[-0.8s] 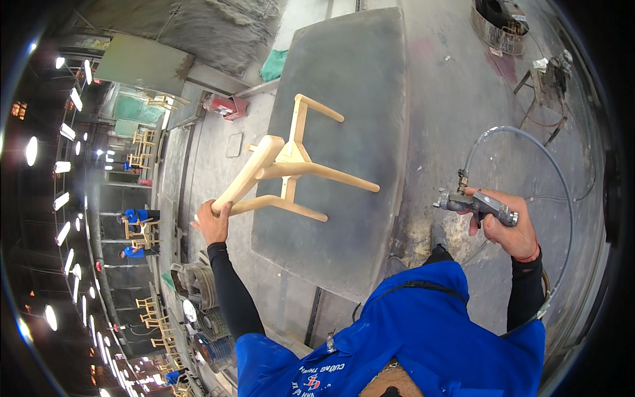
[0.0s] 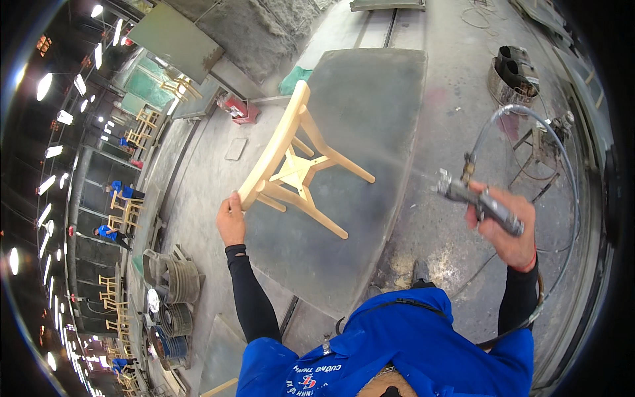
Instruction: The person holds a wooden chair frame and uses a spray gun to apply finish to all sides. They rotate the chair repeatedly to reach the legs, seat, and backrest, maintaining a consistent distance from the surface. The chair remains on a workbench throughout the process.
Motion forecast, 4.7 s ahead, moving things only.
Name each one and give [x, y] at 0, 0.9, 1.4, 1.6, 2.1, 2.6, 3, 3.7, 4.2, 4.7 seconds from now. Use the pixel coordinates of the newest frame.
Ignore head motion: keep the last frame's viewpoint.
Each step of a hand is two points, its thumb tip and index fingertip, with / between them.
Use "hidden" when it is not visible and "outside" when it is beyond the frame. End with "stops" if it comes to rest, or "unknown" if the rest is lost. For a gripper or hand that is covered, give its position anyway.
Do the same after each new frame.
light wooden chair frame: [294, 169] [305, 162] [305, 162] [305, 162] [305, 162] [305, 162] [307, 148] [267, 179] [268, 173] [268, 173]
metal spray gun with hose: [476, 200] [368, 320] [201, 324] [184, 282] [365, 21] [473, 253] [462, 239] [434, 187] [400, 145] [390, 178]
left hand: [235, 193]/[238, 200] [343, 299]/[347, 304] [339, 291]/[341, 294] [344, 316]/[341, 315] [342, 321]/[338, 320] [341, 261]/[344, 266] [299, 154]/[285, 158] [214, 209]/[208, 212] [212, 233]/[204, 235] [185, 218]/[181, 219]
right hand: [477, 230]/[474, 187] [362, 348]/[367, 309] [190, 359]/[222, 300] [180, 309]/[221, 283] [351, 47]/[395, 55] [467, 268]/[468, 247] [459, 249]/[455, 236] [443, 189]/[431, 180] [409, 142]/[396, 143] [385, 179]/[387, 187]

